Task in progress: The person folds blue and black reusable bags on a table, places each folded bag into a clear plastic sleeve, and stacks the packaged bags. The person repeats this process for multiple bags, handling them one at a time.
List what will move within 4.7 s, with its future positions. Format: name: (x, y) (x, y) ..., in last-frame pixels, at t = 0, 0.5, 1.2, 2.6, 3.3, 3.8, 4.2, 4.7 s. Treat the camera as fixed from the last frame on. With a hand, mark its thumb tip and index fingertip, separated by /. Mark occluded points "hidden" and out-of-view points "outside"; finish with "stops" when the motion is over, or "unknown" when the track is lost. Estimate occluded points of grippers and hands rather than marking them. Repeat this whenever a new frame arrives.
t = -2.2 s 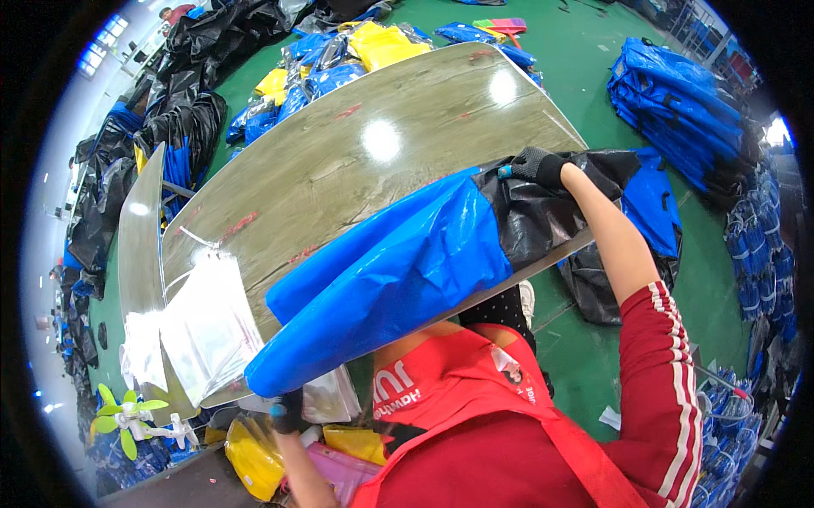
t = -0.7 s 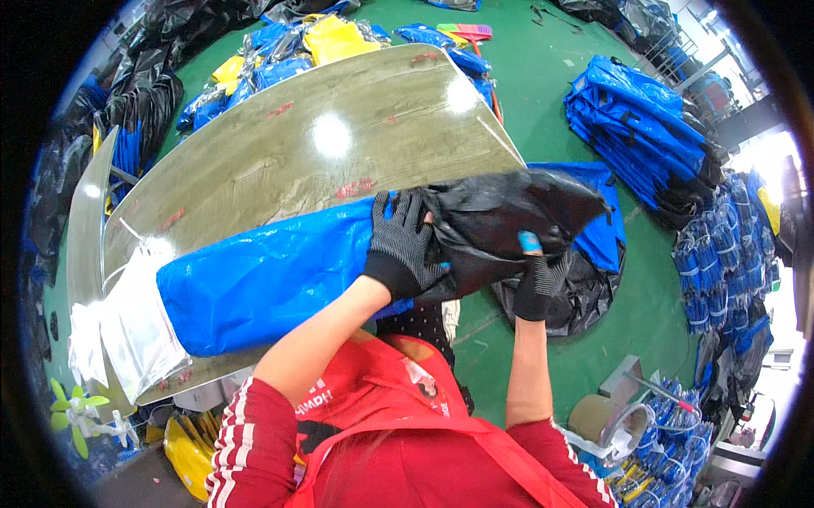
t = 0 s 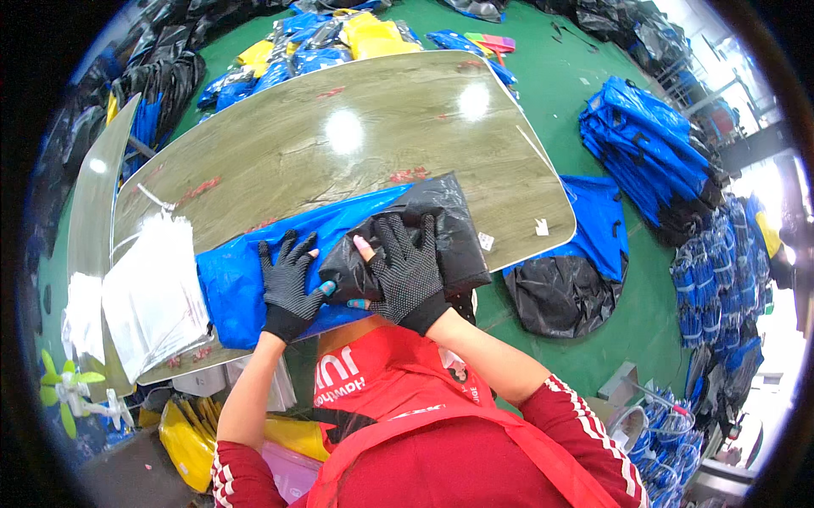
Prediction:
blue and black reusable bag: (341, 254) (328, 260) (416, 235) (408, 236) (414, 236) (387, 244) (359, 325) (347, 347)
clear plastic sleeve: (155, 295) (155, 295) (155, 295) (155, 295) (158, 301) (237, 253) (269, 233) (313, 226)
left hand: (330, 288)/(317, 252) (227, 274)/(194, 267) (426, 213)/(412, 199) (388, 289)/(365, 263) (165, 274)/(164, 273) (277, 256)/(274, 253) (317, 285)/(314, 281) (266, 295)/(243, 275)
right hand: (360, 304)/(361, 234) (312, 270)/(309, 224) (354, 307)/(353, 283) (462, 249)/(463, 223) (461, 235)/(454, 220) (445, 236)/(435, 202) (398, 315)/(407, 279) (394, 284)/(411, 288)

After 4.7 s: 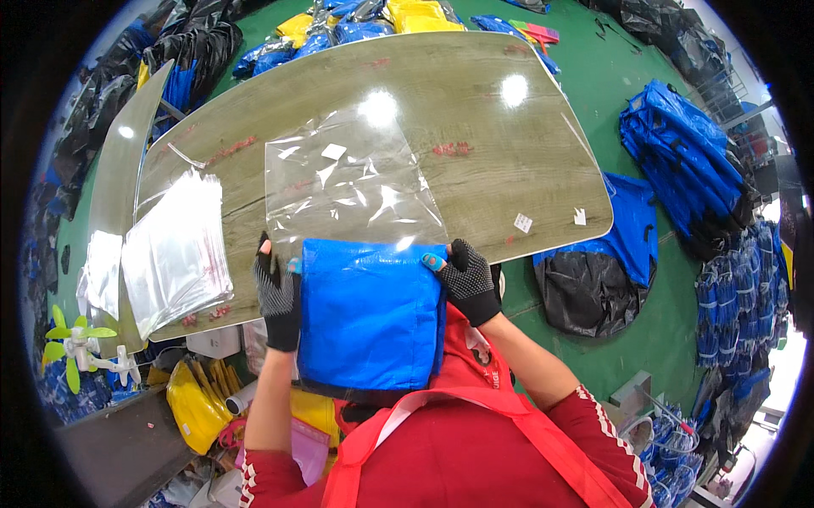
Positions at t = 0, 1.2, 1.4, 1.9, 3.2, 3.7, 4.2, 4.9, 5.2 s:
blue and black reusable bag: (371, 317) (411, 325) (414, 330) (419, 328) (422, 332) (415, 337) (427, 335) (415, 337) (409, 332)
clear plastic sleeve: (350, 188) (394, 192) (397, 218) (423, 212) (419, 244) (420, 263) (416, 275) (411, 297) (405, 304)
left hand: (293, 257)/(270, 235) (339, 312)/(337, 295) (369, 303)/(362, 287) (394, 365)/(376, 340) (392, 397)/(385, 362) (392, 355)/(386, 315) (384, 347)/(381, 326) (368, 339)/(368, 320) (356, 338)/(359, 328)
right hand: (427, 257)/(443, 264) (471, 331)/(469, 304) (458, 298)/(462, 276) (463, 386)/(470, 338) (466, 369)/(468, 346) (466, 356)/(467, 314) (472, 327)/(471, 304) (469, 330)/(470, 312) (461, 326)/(468, 298)

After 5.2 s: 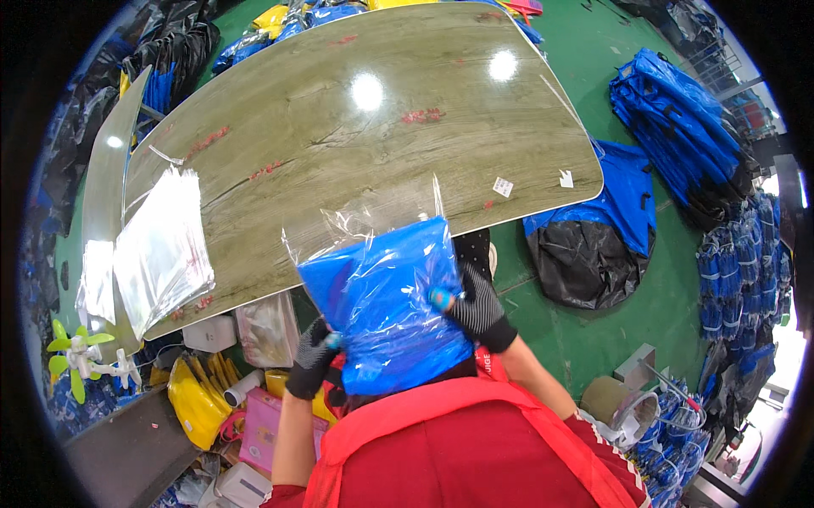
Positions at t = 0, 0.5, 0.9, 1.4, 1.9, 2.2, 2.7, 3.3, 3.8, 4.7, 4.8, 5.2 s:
blue and black reusable bag: (388, 309) (395, 313) (429, 262) (379, 256) (381, 277) (387, 287) (386, 303) (417, 319) (405, 320) (382, 290) (379, 288) (428, 287)
clear plastic sleeve: (382, 279) (392, 297) (440, 290) (384, 284) (383, 301) (388, 294) (385, 292) (415, 313) (402, 311) (380, 281) (378, 277) (424, 256)
left hand: (336, 318)/(340, 308) (364, 359)/(355, 319) (354, 262)/(358, 217) (317, 253)/(307, 219) (294, 251)/(304, 253) (301, 225)/(305, 231) (300, 213)/(306, 200) (374, 279)/(388, 250) (371, 236)/(369, 223) (288, 229)/(289, 228) (276, 218)/(278, 215) (392, 290)/(368, 120)
right hand: (440, 299)/(448, 270) (451, 315)/(452, 284) (465, 169)/(441, 140) (451, 230)/(456, 215) (459, 256)/(463, 241) (469, 223)/(471, 217) (472, 197)/(466, 211) (422, 240)/(416, 215) (399, 230)/(405, 226) (442, 194)/(443, 189) (440, 178)/(438, 179) (390, 84)/(364, 84)

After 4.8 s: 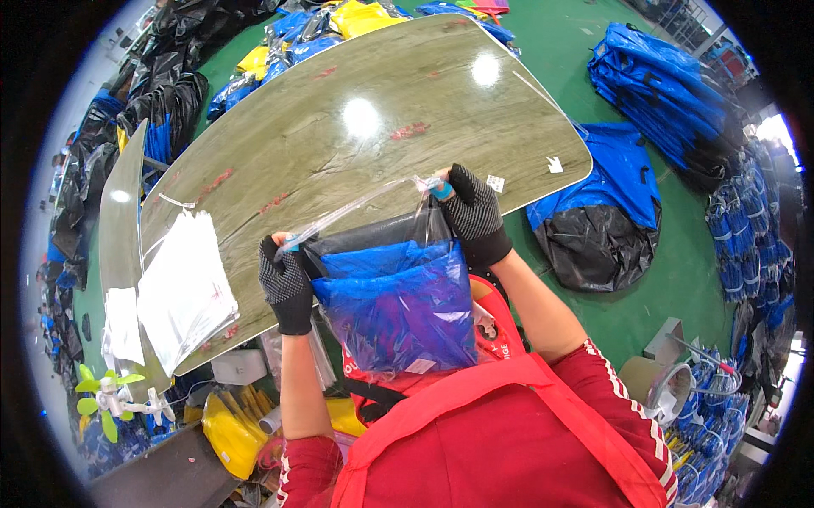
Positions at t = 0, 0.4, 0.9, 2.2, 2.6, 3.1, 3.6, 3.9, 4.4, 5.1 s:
blue and black reusable bag: (392, 295) (427, 278) (402, 262) (396, 279) (384, 286) (380, 287) (388, 281) (392, 276) (395, 284) (400, 287)
clear plastic sleeve: (389, 284) (419, 251) (400, 245) (393, 268) (379, 273) (376, 273) (386, 270) (387, 260) (394, 277) (396, 282)
left hand: (289, 244)/(290, 241) (380, 267)/(346, 140) (280, 248)/(236, 151) (289, 192)/(312, 184) (318, 209)/(321, 199) (315, 210)/(326, 201) (294, 201)/(315, 193) (276, 198)/(296, 201) (304, 296)/(312, 280) (331, 258)/(323, 240)
right hand: (430, 184)/(430, 185) (368, 108)/(346, 111) (375, 94)/(351, 101) (438, 119)/(450, 90) (324, 188)/(305, 168) (334, 184)/(321, 167) (526, 40)/(534, 28) (464, 146)/(480, 124) (480, 243)/(484, 234) (431, 151)/(441, 153)

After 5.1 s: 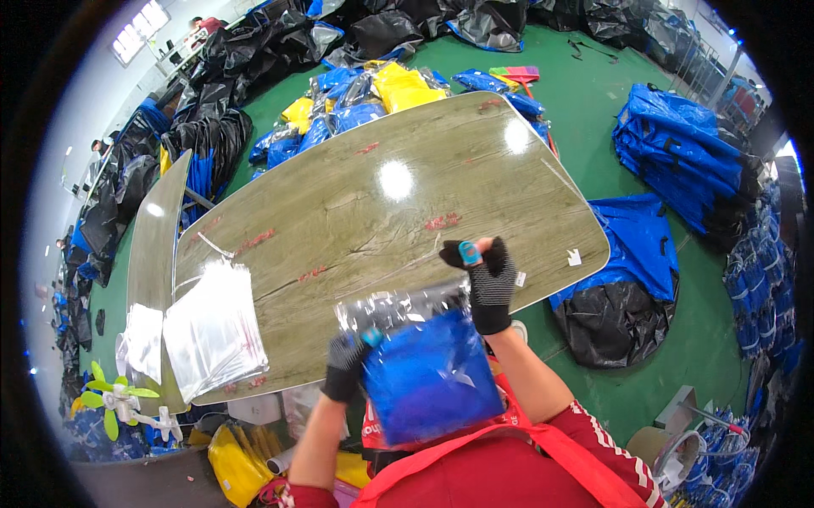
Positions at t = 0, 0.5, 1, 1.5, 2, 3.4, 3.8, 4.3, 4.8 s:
blue and black reusable bag: (422, 368) (401, 82) (401, 82) (401, 82) (401, 82) hidden hidden hidden hidden
clear plastic sleeve: (420, 363) (401, 82) (401, 82) (401, 82) (401, 82) hidden hidden hidden hidden
left hand: (362, 333)/(355, 314) (456, 291)/(461, 269) (469, 314)/(465, 296) (466, 305)/(469, 288) (472, 319)/(476, 308) (489, 327)/(491, 314) (519, 336)/(533, 316) (522, 337)/(522, 332) (547, 326)/(547, 319)
right hand: (461, 252)/(470, 253) (476, 336)/(477, 251) (503, 378)/(480, 270) (537, 387)/(472, 263) (473, 356)/(456, 290) (489, 333)/(488, 283) (549, 315)/(564, 284) (542, 322)/(558, 289) (538, 319)/(555, 293)

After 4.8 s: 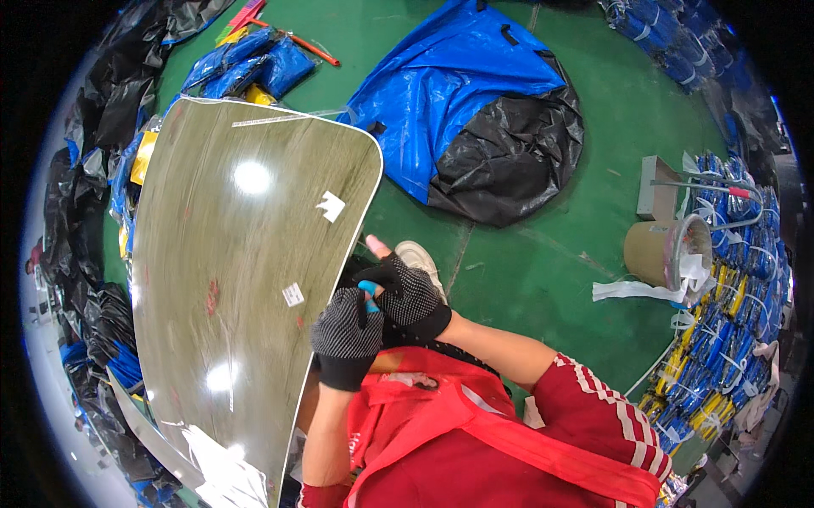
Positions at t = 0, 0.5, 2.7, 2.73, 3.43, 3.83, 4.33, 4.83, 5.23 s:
blue and black reusable bag: (471, 112) (460, 107) (279, 365) (275, 366) (307, 302) (267, 363) (240, 405) (228, 341) (241, 374)
left hand: (378, 302)/(371, 294) (404, 306)/(399, 300) (294, 481)/(290, 477) (293, 486)/(288, 481) (227, 473)/(231, 460) (198, 391)/(202, 387) (174, 432)/(174, 439) (468, 413)/(481, 378) (226, 357)/(195, 332)
right hand: (366, 296)/(362, 250) (420, 193)/(427, 175) (329, 154)/(327, 127) (323, 146)/(323, 119) (330, 90)/(337, 109) (288, 194)/(302, 178) (246, 160)/(266, 143) (91, 248)/(95, 228) (219, 246)/(241, 203)

